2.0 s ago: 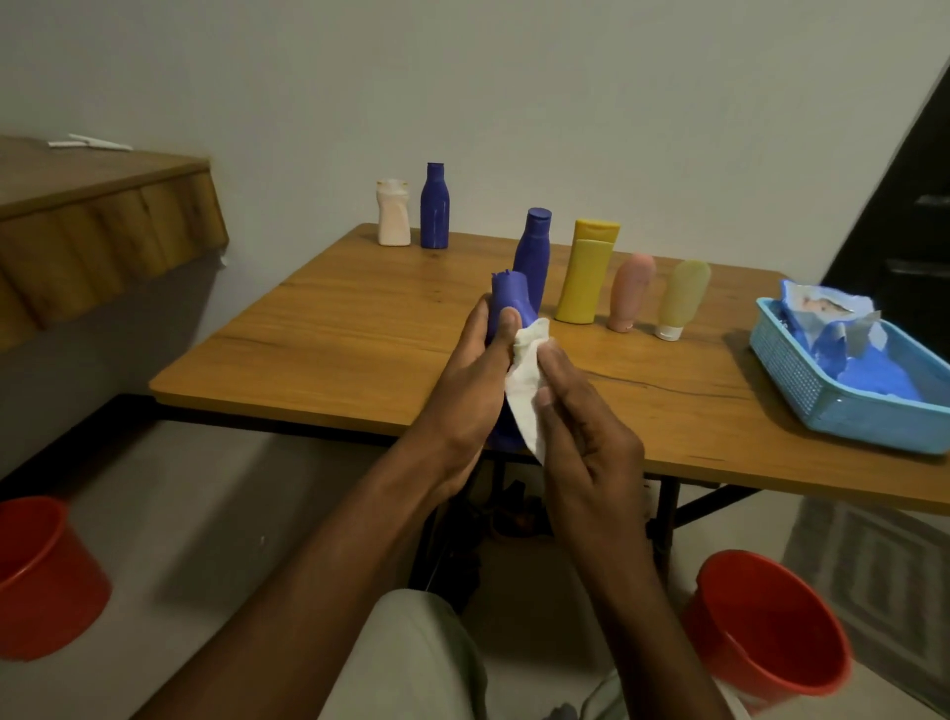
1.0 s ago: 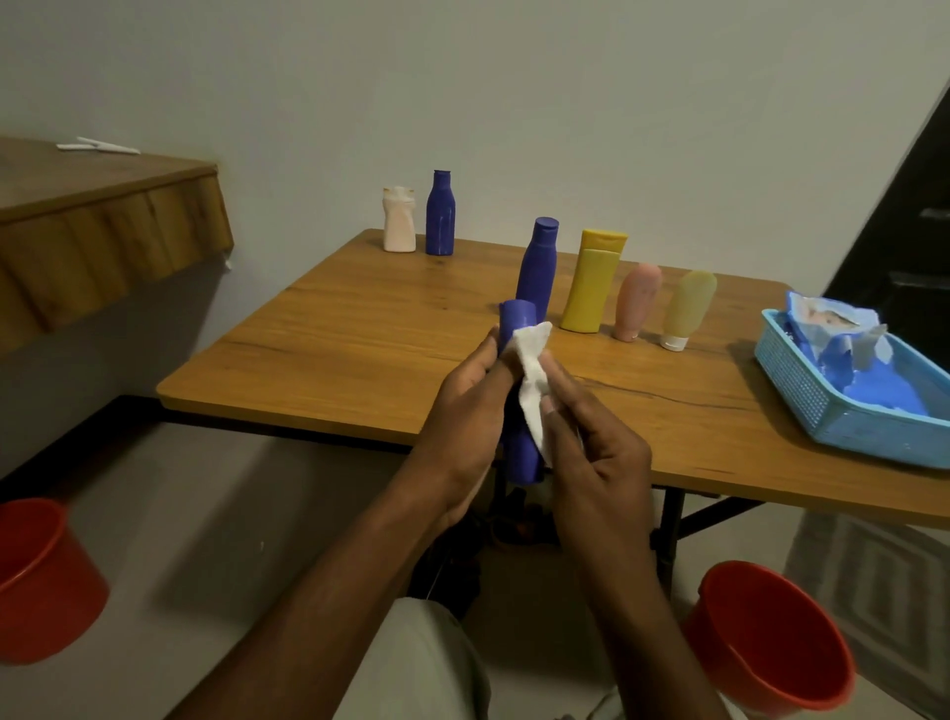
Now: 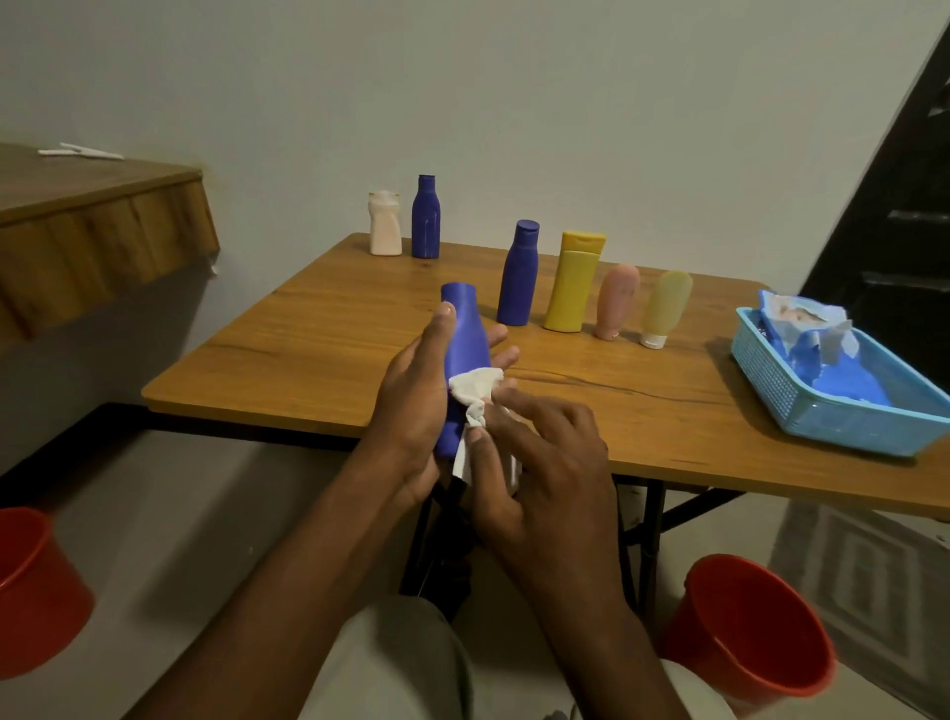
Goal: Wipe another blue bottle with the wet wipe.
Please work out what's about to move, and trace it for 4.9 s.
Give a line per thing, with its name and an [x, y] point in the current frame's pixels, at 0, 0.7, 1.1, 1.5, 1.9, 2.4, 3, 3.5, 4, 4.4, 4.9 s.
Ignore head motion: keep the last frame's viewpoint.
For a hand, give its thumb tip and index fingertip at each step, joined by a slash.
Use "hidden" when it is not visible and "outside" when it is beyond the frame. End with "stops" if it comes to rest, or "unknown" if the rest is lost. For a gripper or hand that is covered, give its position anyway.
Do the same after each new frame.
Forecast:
blue plastic bottle: [465, 365] [461, 377] [489, 377] [456, 396] [443, 411] [463, 409] [484, 441] [487, 439] [484, 406] [474, 370] [469, 354]
white wet wipe: [478, 404] [470, 423] [503, 378] [474, 393] [463, 433] [477, 492] [473, 512] [479, 501] [484, 481] [487, 405] [497, 385]
left hand: [449, 313]/[476, 316] [447, 318]/[469, 327] [511, 342]/[526, 354] [470, 352]/[492, 360] [428, 368]/[453, 378] [441, 367]/[458, 362] [465, 398]/[490, 397] [471, 402]/[492, 397] [473, 377]/[498, 388] [478, 368]/[487, 359] [471, 342]/[471, 333]
right hand: [483, 433]/[475, 407] [498, 465]/[475, 427] [483, 441]/[514, 366] [464, 458]/[479, 382] [446, 490]/[453, 416] [484, 501]/[471, 487] [481, 547]/[464, 519] [485, 543]/[460, 497] [507, 500]/[497, 475] [502, 423]/[494, 398] [514, 394]/[504, 373]

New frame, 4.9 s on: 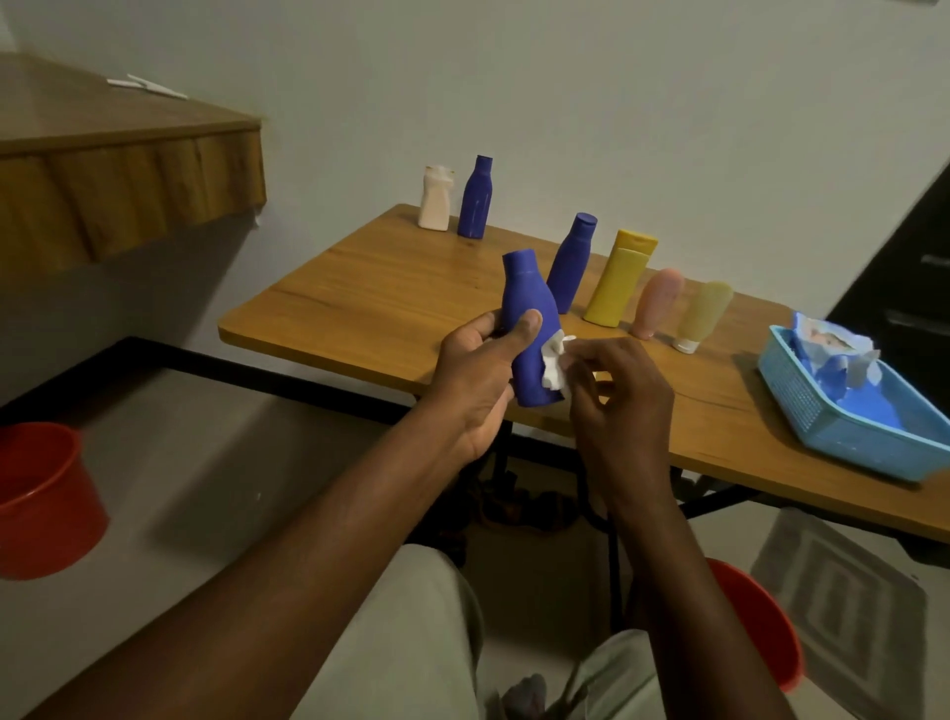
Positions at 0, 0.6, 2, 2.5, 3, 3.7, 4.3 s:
blue plastic bottle: [531, 330] [512, 328] [505, 315] [504, 315] [513, 316] [520, 327] [544, 335]
white wet wipe: [555, 361] [531, 366] [558, 341] [572, 366] [563, 381] [553, 336] [563, 337]
left hand: [538, 318]/[533, 311] [521, 333]/[511, 310] [507, 308]/[498, 294] [502, 306]/[494, 297] [512, 311]/[507, 298] [520, 316]/[530, 312] [549, 341]/[552, 303]
right hand: [569, 371]/[565, 351] [544, 374]/[538, 358] [567, 347]/[560, 323] [556, 352]/[573, 344] [558, 355]/[568, 338] [539, 408]/[538, 331] [563, 362]/[559, 329]

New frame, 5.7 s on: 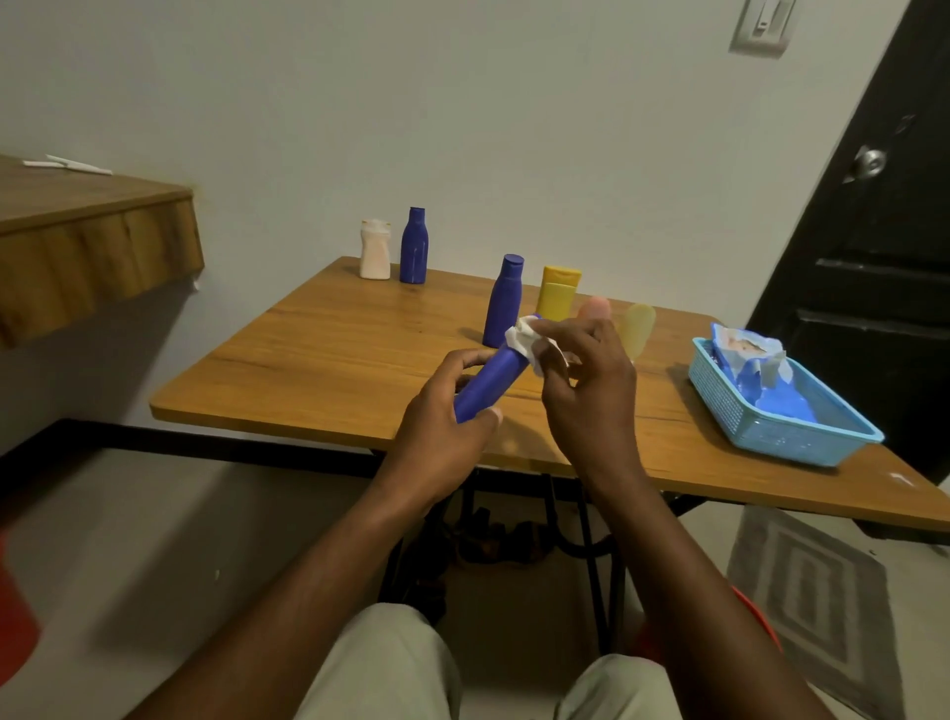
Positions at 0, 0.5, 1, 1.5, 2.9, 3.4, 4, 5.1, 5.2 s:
blue plastic bottle: [488, 386] [484, 373] [486, 380] [493, 383] [495, 382] [507, 395] [506, 401] [519, 401] [507, 398]
white wet wipe: [527, 340] [502, 363] [505, 359] [520, 356] [493, 403] [534, 336] [495, 381] [541, 323] [504, 353]
left hand: [503, 410]/[494, 346] [515, 391]/[474, 335] [518, 413]/[479, 335] [522, 416]/[485, 340] [525, 429]/[497, 348] [538, 440]/[513, 351] [519, 449]/[494, 333] [537, 447]/[500, 339] [526, 440]/[505, 354]
right hand: [544, 349]/[536, 318] [522, 375]/[510, 341] [532, 371]/[515, 341] [545, 366]/[533, 336] [516, 429]/[491, 391] [545, 359]/[539, 327] [508, 402]/[498, 370] [561, 332]/[558, 326] [521, 364]/[516, 360]

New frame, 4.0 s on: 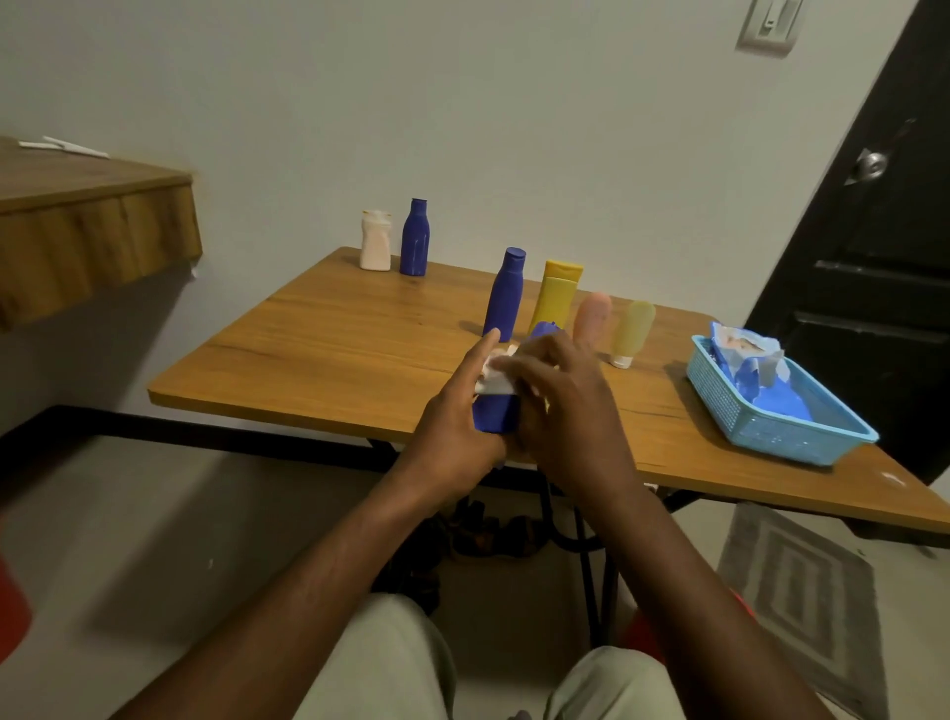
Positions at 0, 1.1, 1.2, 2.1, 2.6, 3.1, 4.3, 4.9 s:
blue plastic bottle: [506, 393] [519, 393] [507, 391] [505, 385] [495, 368] [499, 375] [505, 372] [503, 363]
white wet wipe: [496, 373] [543, 316] [505, 345] [534, 338] [502, 356] [501, 365] [499, 342] [521, 326]
left hand: [518, 441]/[495, 325] [536, 439]/[502, 331] [526, 432]/[506, 347] [538, 425]/[514, 356] [512, 375]/[514, 353] [510, 366]/[518, 362] [495, 357]/[514, 350] [488, 350]/[510, 345]
right hand: [509, 394]/[499, 362] [563, 325]/[560, 320] [522, 356]/[518, 352] [555, 352]/[539, 321] [518, 367]/[510, 345] [511, 367]/[501, 353] [514, 345]/[512, 327] [536, 331]/[531, 314]

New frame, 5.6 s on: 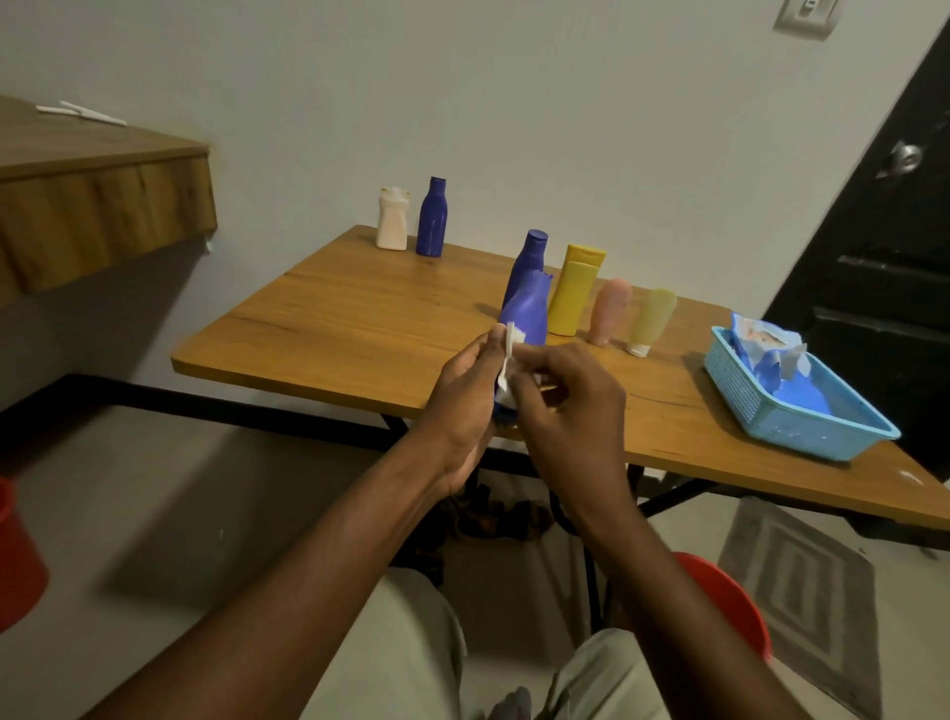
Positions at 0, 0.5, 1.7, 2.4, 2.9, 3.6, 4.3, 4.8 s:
blue plastic bottle: [520, 344] [533, 356] [530, 357] [520, 362] [525, 368] [516, 371] [536, 389] [535, 379]
white wet wipe: [509, 358] [542, 315] [561, 304] [508, 366] [563, 340] [528, 358] [600, 312] [571, 309]
left hand: [504, 327]/[533, 332] [533, 338]/[546, 329] [527, 336]/[532, 326] [503, 338]/[524, 341] [511, 341]/[527, 340] [508, 346]/[528, 352] [566, 385]/[554, 332] [569, 402]/[552, 325]
right hand: [517, 370]/[509, 356] [557, 318]/[554, 302] [573, 315]/[570, 292] [528, 378]/[512, 363] [571, 354]/[561, 323] [530, 396]/[515, 369] [593, 321]/[613, 282] [607, 327]/[582, 298]

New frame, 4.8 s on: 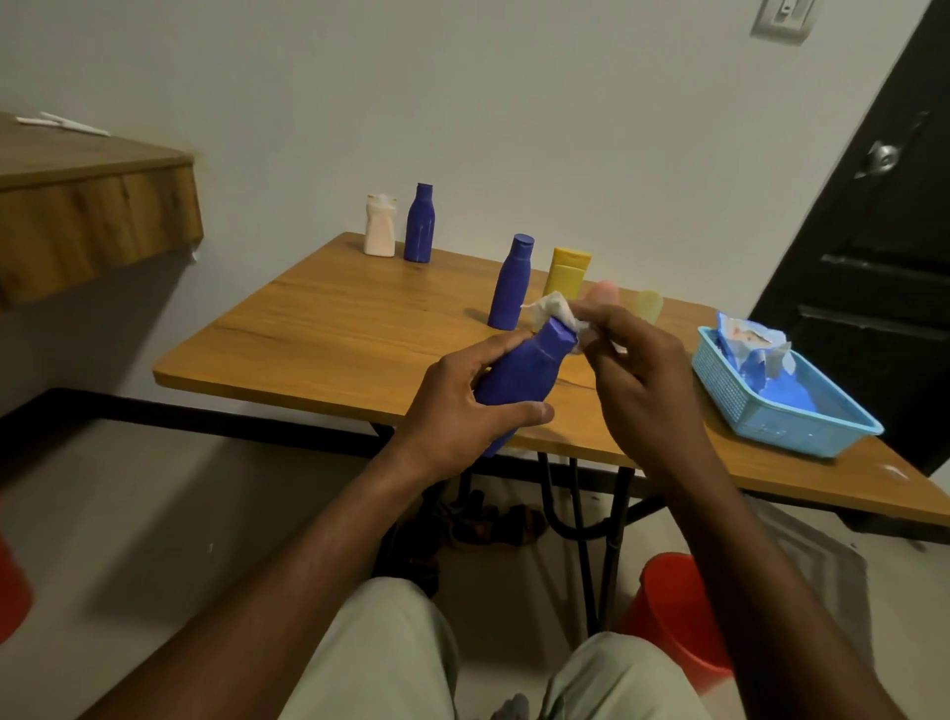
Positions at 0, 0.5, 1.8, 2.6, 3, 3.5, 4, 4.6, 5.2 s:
blue plastic bottle: [520, 384] [512, 379] [509, 396] [516, 386] [519, 394] [525, 397] [508, 384] [486, 364] [475, 369]
white wet wipe: [554, 313] [551, 329] [547, 342] [581, 322] [567, 317] [592, 331] [532, 349] [509, 376] [495, 415]
left hand: [553, 407]/[535, 330] [547, 394]/[524, 318] [538, 402]/[529, 335] [546, 391]/[532, 317] [551, 384]/[541, 322] [554, 382]/[551, 334] [521, 353]/[527, 331] [497, 344]/[493, 329] [478, 341]/[477, 349]
right hand: [589, 330]/[564, 302] [587, 336]/[564, 316] [549, 346]/[546, 315] [604, 318]/[576, 309] [582, 326]/[568, 319] [611, 330]/[604, 323] [541, 381]/[534, 352] [520, 380]/[522, 361] [492, 447]/[494, 430]

